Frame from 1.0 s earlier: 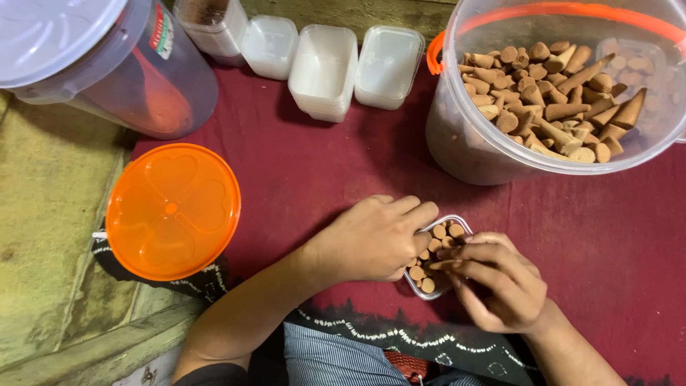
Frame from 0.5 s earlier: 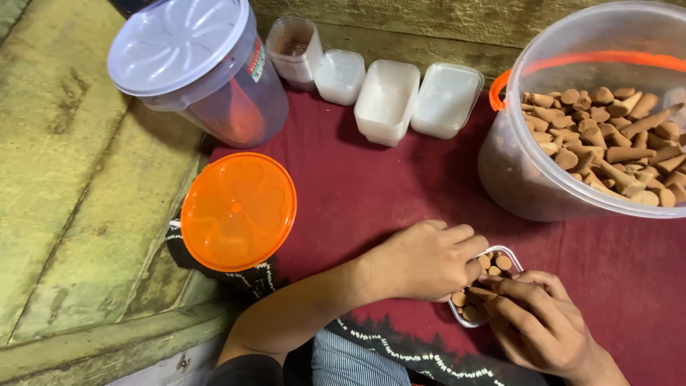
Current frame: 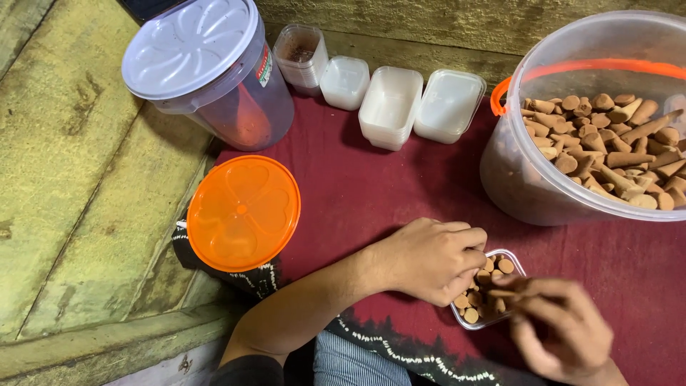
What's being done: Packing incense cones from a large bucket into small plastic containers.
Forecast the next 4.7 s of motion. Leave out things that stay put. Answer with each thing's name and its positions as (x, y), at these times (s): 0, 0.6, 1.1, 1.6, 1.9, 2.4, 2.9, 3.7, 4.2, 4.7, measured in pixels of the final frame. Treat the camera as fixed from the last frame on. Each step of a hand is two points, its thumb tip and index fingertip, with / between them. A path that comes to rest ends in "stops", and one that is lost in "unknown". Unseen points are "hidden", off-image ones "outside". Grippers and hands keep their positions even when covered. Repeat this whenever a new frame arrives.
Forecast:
brown incense cone: (502, 294) (483, 278) (486, 281) (481, 277) (480, 275) (483, 277) (479, 275) hidden hidden hidden
left hand: (469, 269)/(467, 265) (470, 268)/(473, 271) (465, 267)/(475, 269) (466, 246)/(480, 246) (467, 249)/(480, 247) (466, 264)/(481, 251) (465, 267)/(479, 251) (469, 281)/(474, 251) (457, 272)/(476, 254) (452, 272)/(476, 255)
right hand: (513, 311)/(516, 300) (480, 290)/(491, 270) (488, 286)/(496, 274) (486, 291)/(492, 281) (486, 293)/(490, 279) (486, 290)/(494, 283) (478, 284)/(484, 278) (531, 290)/(534, 279) (500, 297)/(512, 288) (479, 305)/(473, 294)

